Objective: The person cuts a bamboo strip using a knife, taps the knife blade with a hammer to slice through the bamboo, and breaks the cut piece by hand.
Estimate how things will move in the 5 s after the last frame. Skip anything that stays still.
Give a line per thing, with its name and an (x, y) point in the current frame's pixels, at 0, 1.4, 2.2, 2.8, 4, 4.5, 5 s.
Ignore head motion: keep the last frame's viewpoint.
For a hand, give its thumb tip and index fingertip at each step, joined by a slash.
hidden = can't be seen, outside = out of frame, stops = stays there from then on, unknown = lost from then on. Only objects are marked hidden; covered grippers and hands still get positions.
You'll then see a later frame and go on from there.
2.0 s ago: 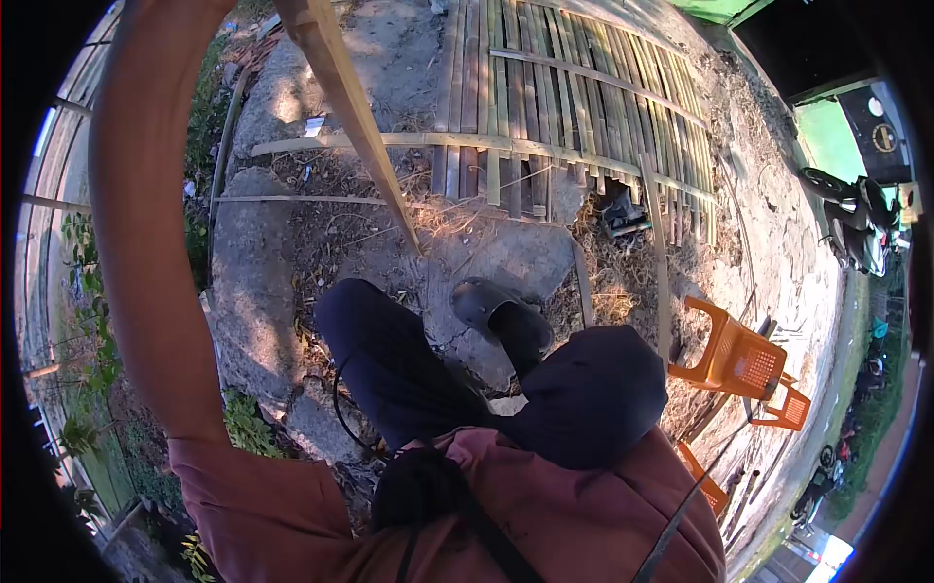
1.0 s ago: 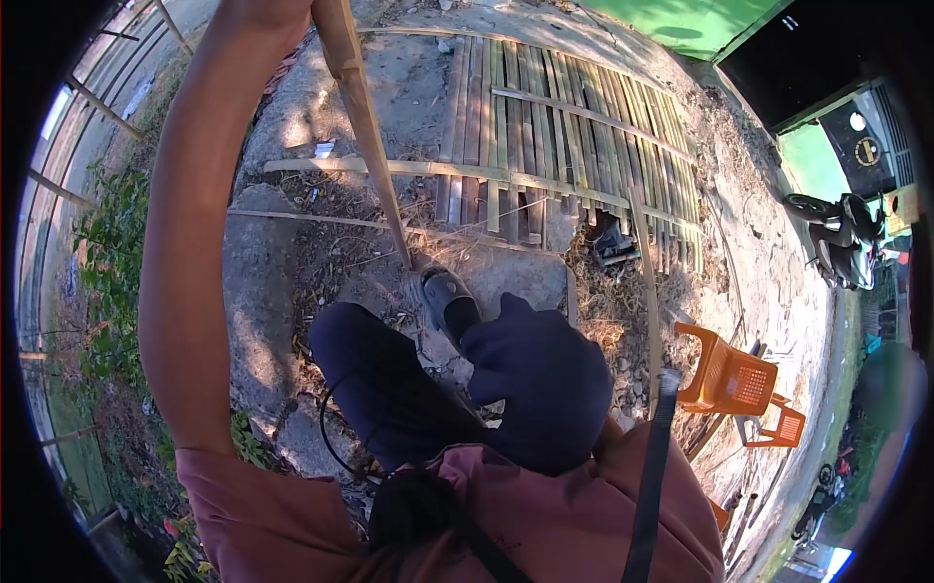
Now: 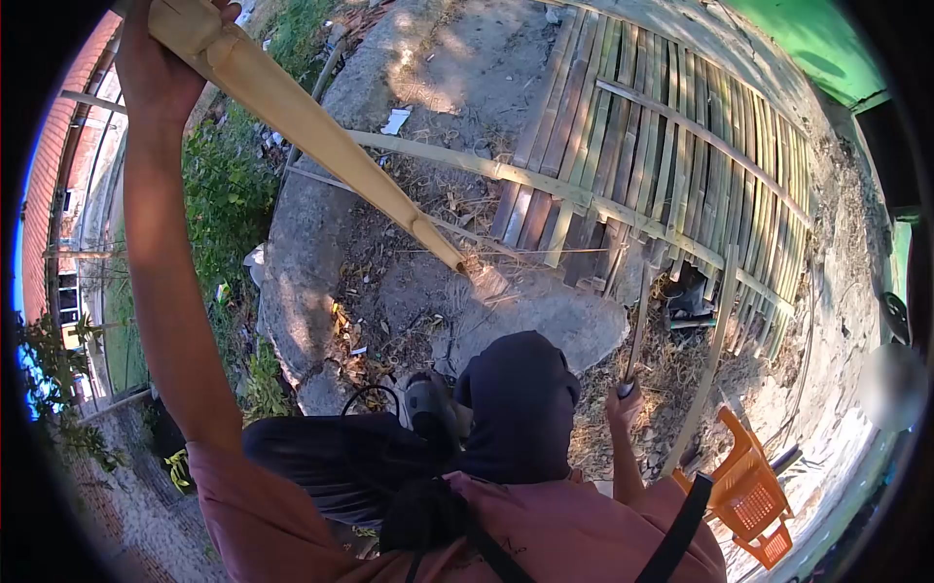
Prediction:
split bamboo strip: (314, 134) (456, 291) (546, 407) (493, 448) (472, 420) (465, 434) (240, 473)
long machete knife: (638, 332) (644, 365) (585, 340) (573, 346) (542, 356) (531, 342) (541, 351)
right hand: (615, 382)/(631, 371) (595, 408)/(600, 409) (549, 414)/(559, 401) (541, 410)/(544, 405) (548, 436)/(553, 423) (543, 423)/(549, 402) (537, 429)/(546, 417)

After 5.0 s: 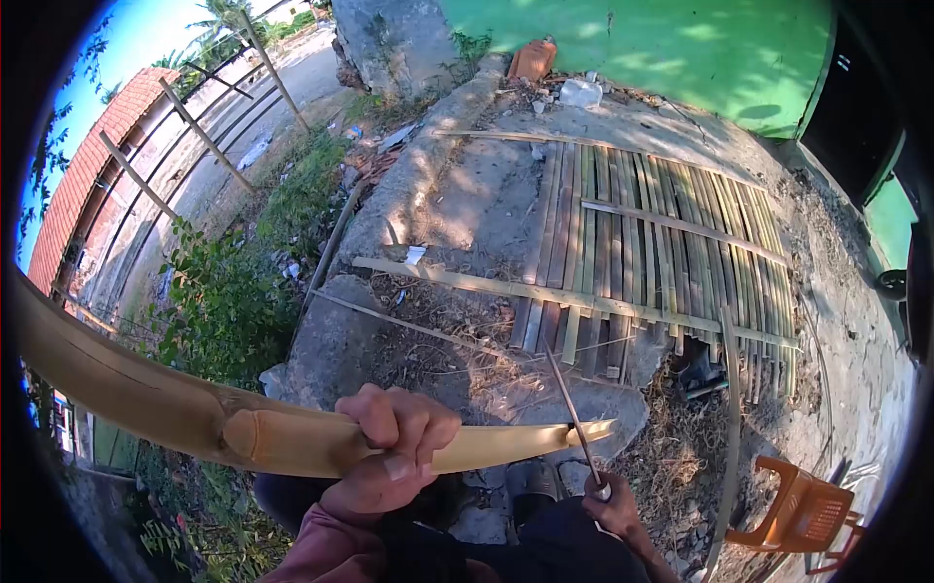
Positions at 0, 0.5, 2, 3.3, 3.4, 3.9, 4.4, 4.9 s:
split bamboo strip: (314, 443) (520, 429) (484, 447) (521, 448) (518, 448) (513, 453) (486, 471) (489, 463)
long machete knife: (575, 420) (576, 429) (536, 400) (564, 395) (541, 395) (542, 410) (559, 408) (587, 424)
left hand: (410, 455)/(379, 450) (426, 442)/(409, 438) (351, 480)/(356, 458) (433, 518)/(406, 508) (431, 516)/(404, 508) (428, 515)/(393, 508) (347, 509)/(330, 511) (348, 489)/(333, 494)
right hand: (582, 499)/(589, 489) (592, 501)/(597, 493) (553, 476)/(557, 463) (575, 466)/(579, 457) (567, 476)/(573, 470) (573, 480)/(581, 472) (578, 474)/(581, 466) (590, 484)/(596, 479)

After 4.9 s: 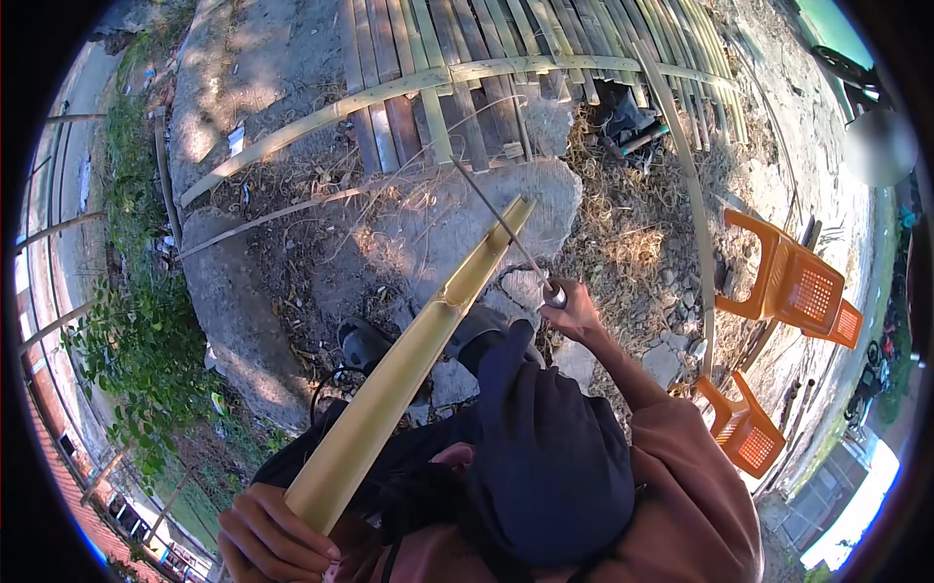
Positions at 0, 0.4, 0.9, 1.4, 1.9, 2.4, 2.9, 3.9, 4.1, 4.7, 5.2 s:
split bamboo strip: (387, 396) (399, 402) (411, 417) (413, 424) (398, 423) (399, 421) (380, 412) (356, 396) (357, 395) (303, 364) (314, 384)
long machete knife: (508, 230) (499, 264) (438, 253) (469, 225) (461, 226) (471, 226) (519, 255) (554, 271) (549, 274) (561, 261) (560, 256)
left hand: (264, 570)/(267, 562) outside/(279, 569) outside outside outside outside (330, 581)/(284, 565) (255, 524)/(240, 523) (253, 526)/(240, 525) (176, 463)/(172, 437) (179, 509)/(193, 494)
right hand: (543, 305)/(549, 294) (546, 340)/(551, 330) (509, 345)/(509, 322) (517, 328)/(518, 308) (513, 320)/(515, 301) (517, 316)/(519, 298) (544, 328)/(546, 310) (563, 337)/(571, 332) (566, 336)/(573, 328) (566, 332)/(568, 324) (568, 326)/(574, 321)

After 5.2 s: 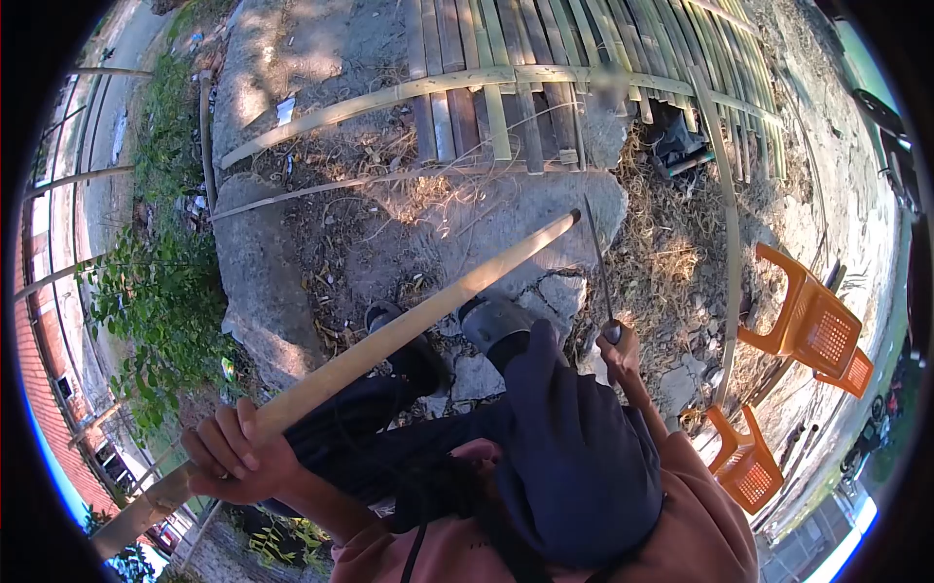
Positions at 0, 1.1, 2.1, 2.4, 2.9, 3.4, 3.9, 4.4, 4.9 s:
split bamboo strip: (358, 359) (482, 418) (484, 425) (485, 427) (487, 420) (475, 406) (431, 402) (434, 404) (416, 407)
long machete knife: (600, 267) (494, 295) (490, 272) (521, 248) (550, 223) (513, 276) (522, 273) (501, 258) (507, 252)
left hand: (187, 472)/(206, 458) outside outside outside outside outside outside/(263, 566) outside/(280, 566) (284, 563)/(272, 556)
right hand: (599, 336)/(605, 332) (577, 366)/(575, 349) (572, 350)/(574, 332) (578, 323)/(581, 305) (584, 297)/(591, 286) (582, 350)/(583, 333) (567, 344)/(568, 329) (558, 342)/(565, 329) (557, 328)/(565, 318)

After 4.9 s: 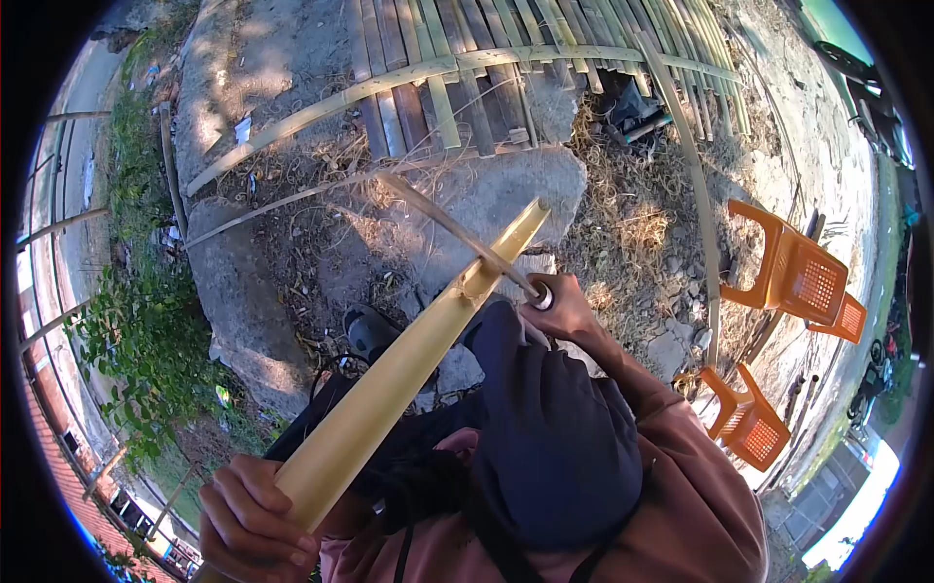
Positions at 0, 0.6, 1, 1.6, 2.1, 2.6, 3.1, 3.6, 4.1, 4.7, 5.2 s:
split bamboo strip: (379, 396) (352, 388) (357, 390) (362, 386) (356, 372) (361, 376) (362, 374) (355, 391) (404, 412) (433, 419) (426, 413)
long machete knife: (464, 236) (478, 209) (498, 199) (506, 203) (546, 258) (560, 258) (551, 264) (544, 242) (453, 290) (464, 266) (449, 262)
left hand: (270, 563)/(260, 558) (239, 546)/(233, 534) (251, 545)/(241, 540) (262, 551)/(246, 540) (232, 508)/(232, 508) (256, 524)/(244, 521) (260, 536)/(249, 526) (265, 548)/(197, 520) outside/(269, 581) outside outside
right hand: (525, 306)/(532, 294) (524, 285)/(533, 275) (533, 268)/(543, 264) (534, 276)/(544, 266) (563, 321)/(570, 313) (580, 320)/(587, 311) (569, 332)/(578, 321) (569, 312)/(578, 301) (546, 338)/(549, 320) (566, 341)/(562, 325) (542, 338)/(537, 312)

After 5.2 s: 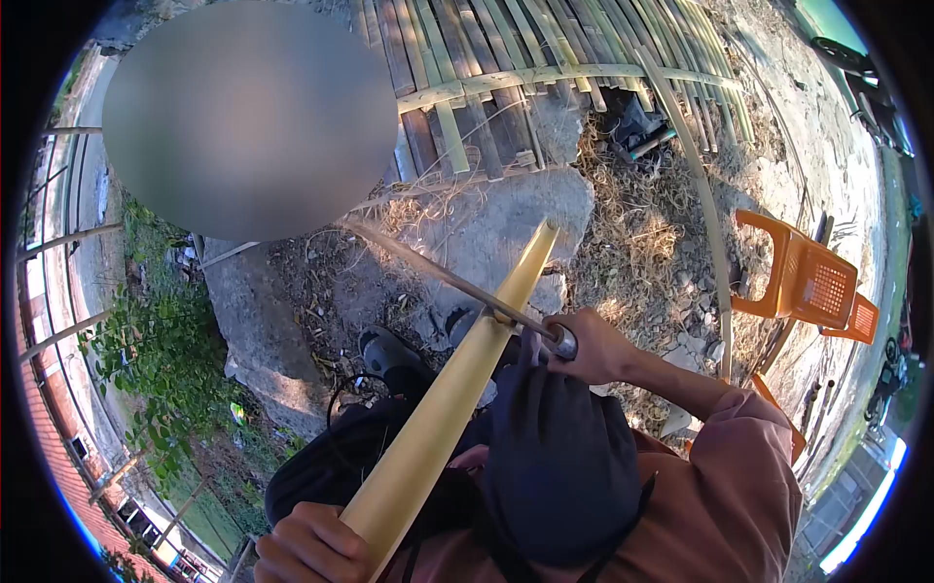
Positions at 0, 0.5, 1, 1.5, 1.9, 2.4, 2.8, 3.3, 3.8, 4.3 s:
split bamboo strip: (433, 426) (418, 429) (413, 423) (407, 425) (413, 424) (431, 432) (448, 423) (389, 397) (333, 341) (342, 342)
long machete knife: (460, 284) (443, 330) (455, 299) (479, 267) (486, 263) (481, 257) (465, 295) (498, 268) (448, 191) (382, 203)
left hand: outside (341, 580)/outside outside/(292, 582) (316, 570)/(288, 574) (327, 569)/(298, 575) outside outside (239, 554)/(256, 551) (166, 510)/(209, 489) (227, 530)/(226, 503)
right hand: (551, 357)/(545, 331) (563, 367)/(550, 347) (553, 352)/(543, 329) (561, 330)/(559, 306) (569, 328)/(566, 308) (564, 324)/(566, 306) (564, 364)/(562, 340) (565, 346)/(566, 326) (494, 309)/(506, 295) (466, 309)/(475, 298)

